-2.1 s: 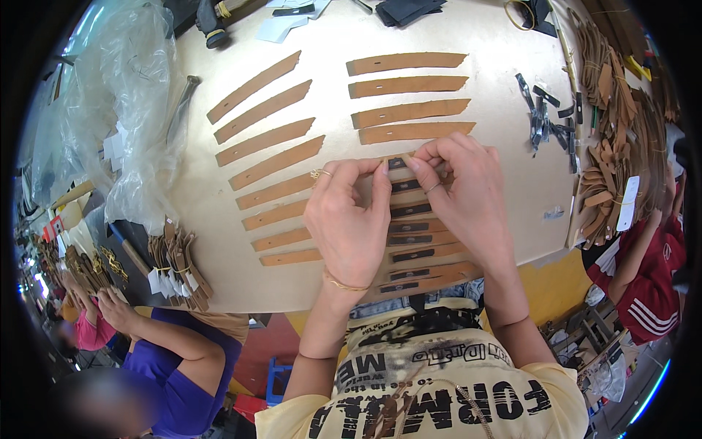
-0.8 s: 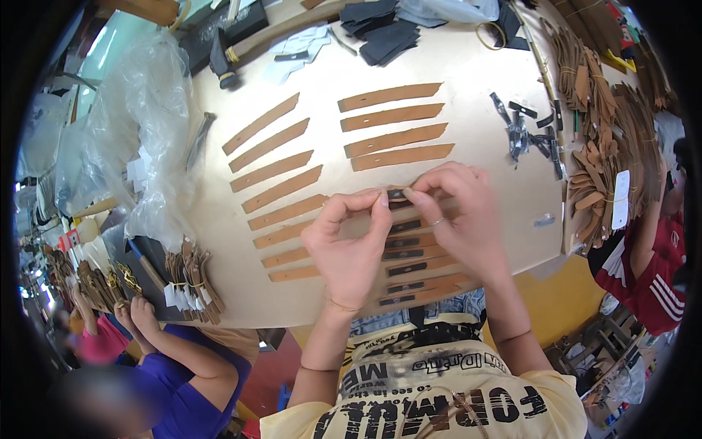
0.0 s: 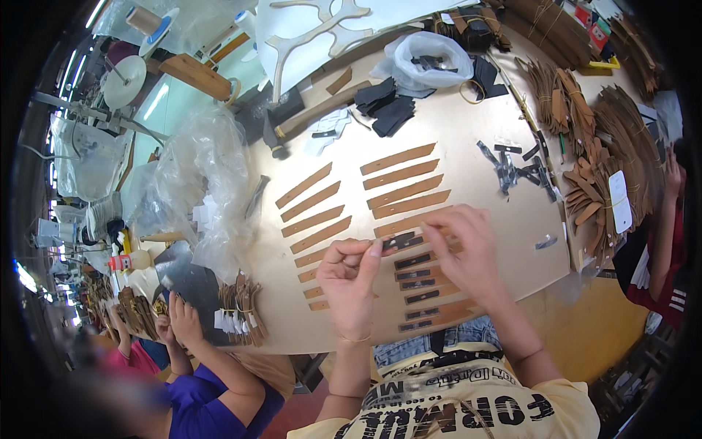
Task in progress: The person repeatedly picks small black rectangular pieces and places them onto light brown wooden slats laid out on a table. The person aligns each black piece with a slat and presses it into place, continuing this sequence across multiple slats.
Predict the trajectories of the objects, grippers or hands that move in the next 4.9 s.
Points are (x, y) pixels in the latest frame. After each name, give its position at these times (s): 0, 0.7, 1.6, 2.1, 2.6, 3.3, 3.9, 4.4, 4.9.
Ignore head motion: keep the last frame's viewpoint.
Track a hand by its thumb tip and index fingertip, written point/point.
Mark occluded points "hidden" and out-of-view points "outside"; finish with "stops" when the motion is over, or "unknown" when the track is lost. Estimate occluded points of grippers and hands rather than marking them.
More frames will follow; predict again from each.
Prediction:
small black rectangular piece: (401, 240) (480, 246) (480, 255) (436, 269) (389, 228) (387, 226) (386, 225) (385, 228) (394, 226)
left hand: (373, 246)/(368, 243) (462, 272)/(452, 263) (457, 265)/(439, 240) (428, 275)/(422, 263) (387, 239)/(383, 234) (385, 239)/(378, 231) (385, 239)/(375, 228) (368, 249)/(366, 226) (374, 264)/(384, 235)
right hand: (430, 230)/(430, 222) (473, 271)/(479, 250) (551, 214)/(559, 202) (447, 271)/(446, 265) (412, 236)/(415, 231) (415, 236)/(417, 229) (415, 236)/(417, 229) (414, 235)/(416, 229) (402, 255)/(401, 227)

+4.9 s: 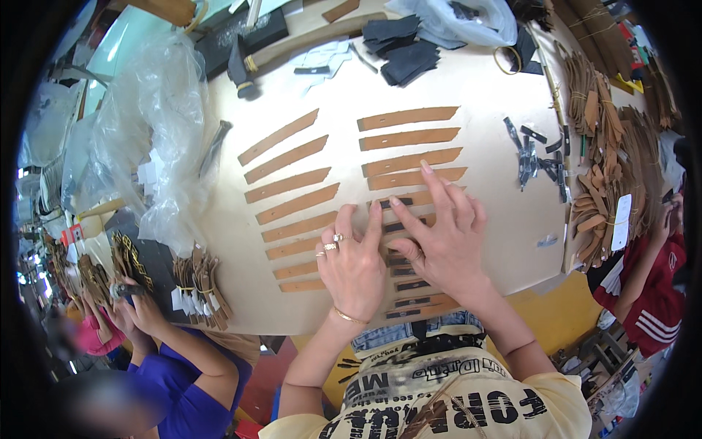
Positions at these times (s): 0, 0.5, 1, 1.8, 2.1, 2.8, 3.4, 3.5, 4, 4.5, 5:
small black rectangular piece: hidden hidden (537, 133) (437, 264) (401, 231) (391, 181) (390, 178) (391, 178) (389, 179) (398, 179) (396, 199)
left hand: (358, 240)/(374, 206) (354, 231)/(366, 201) (367, 242)/(370, 221) (419, 250)/(420, 233) (390, 227)/(387, 219) (381, 191)/(374, 195) (382, 191)/(374, 196) (381, 190)/(374, 194) (362, 218)/(382, 187) (357, 216)/(376, 188) (348, 230)/(353, 205)
right hand: (396, 234)/(397, 201) (492, 187)/(500, 171) (538, 141)/(536, 117) (445, 264)/(439, 214) (420, 225)/(421, 221) (415, 184)/(420, 181) (415, 186)/(420, 183) (415, 186)/(420, 183) (413, 188)/(418, 184) (412, 216)/(418, 181) (516, 150)/(526, 130)

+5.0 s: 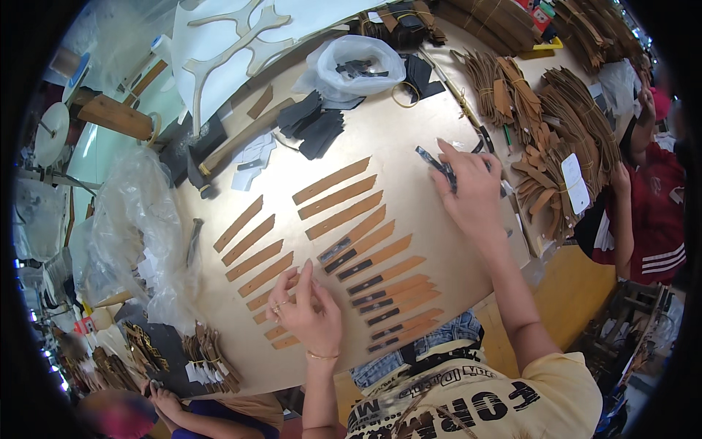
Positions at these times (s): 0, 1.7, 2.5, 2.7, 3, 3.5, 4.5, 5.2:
small black rectangular piece: hidden (345, 263) (331, 230) stops
left hand: (315, 286)/(311, 264) (337, 268)/(335, 256) (330, 235)/(320, 231) (330, 236)/(320, 231) (330, 235)/(319, 229) (324, 238)/(316, 228) (301, 254)/(303, 236) (336, 278)/(336, 263)
right hand: (439, 171)/(440, 149) (364, 268)/(357, 239) (356, 230)/(363, 205) (357, 230)/(365, 205) (356, 230)/(366, 206) (355, 231)/(353, 220) (466, 189)/(469, 182) (476, 152)/(476, 125)

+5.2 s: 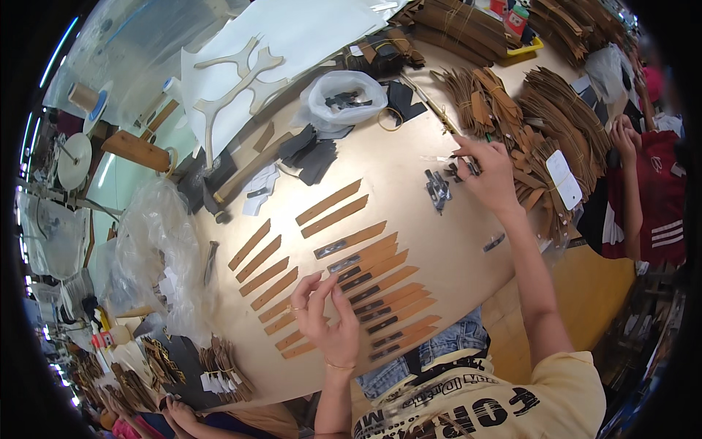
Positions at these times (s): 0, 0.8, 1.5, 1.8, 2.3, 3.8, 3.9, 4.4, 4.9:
small black rectangular piece: (465, 159) (330, 252) (314, 225) stops
small black rectangular piece: hidden hidden hidden hidden hidden (465, 154) (460, 161) (330, 261) (325, 232)
left hand: (336, 288)/(334, 275) (328, 254)/(330, 250) (316, 238)/(312, 241) (316, 239)/(314, 241) (317, 239)/(315, 242) (332, 271)/(328, 251) (358, 272)/(356, 253) (324, 263)/(333, 251) (318, 238)/(316, 230)
right hand: (462, 164)/(458, 139) (349, 251)/(330, 220) (338, 222)/(334, 203) (339, 224)/(339, 201) (340, 224)/(342, 200) (458, 164)/(463, 160) (452, 176)/(452, 173) (356, 272)/(335, 255) (334, 231)/(326, 213)

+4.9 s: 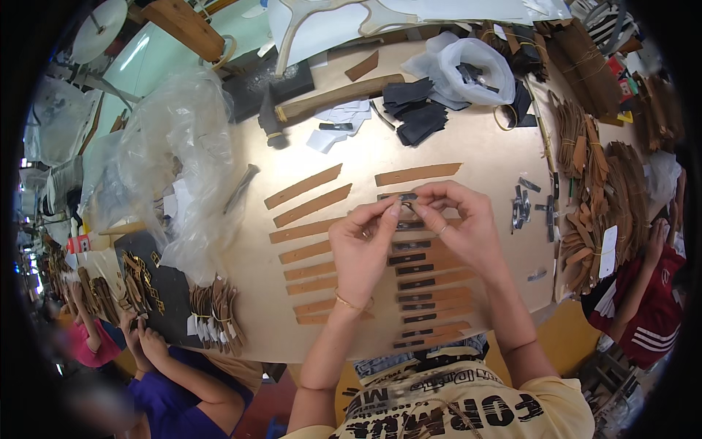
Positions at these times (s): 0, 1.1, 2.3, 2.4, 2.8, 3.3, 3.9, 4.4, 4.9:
small black rectangular piece: (406, 205) (401, 179) (399, 179) (395, 178) (402, 174) (395, 174) (393, 175) (394, 170) (441, 164)
right hand: (420, 209)/(417, 186) (414, 176)/(420, 167) (425, 191)/(408, 176) (430, 189)/(412, 174) (422, 181)/(426, 172) (414, 173)/(419, 171) (416, 174)/(420, 173) (410, 175)/(415, 173) (461, 173)/(459, 132)

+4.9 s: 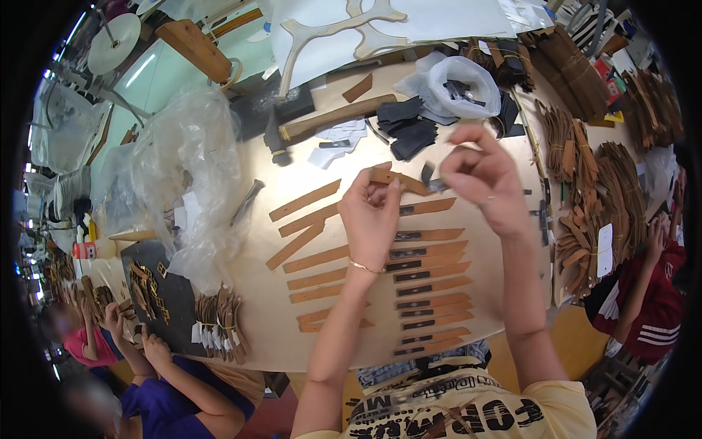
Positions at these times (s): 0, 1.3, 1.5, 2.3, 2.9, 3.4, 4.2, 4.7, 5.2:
small black rectangular piece: (429, 173) (443, 248) (431, 238) (390, 190) stops
left hand: (396, 183)/(387, 166) (428, 247)/(420, 233) (411, 239)/(407, 227) (374, 194)/(372, 193) (373, 194)/(373, 192) (374, 194)/(373, 193) (371, 219)/(372, 191) (347, 235)/(324, 210) (361, 247)/(321, 225)
right hand: (448, 180)/(445, 144) (465, 252)/(472, 222) (452, 239)/(462, 207) (406, 189)/(418, 171) (406, 190)/(418, 173) (405, 191)/(418, 173) (407, 202)/(392, 183) (441, 207)/(440, 178) (420, 212)/(421, 181)

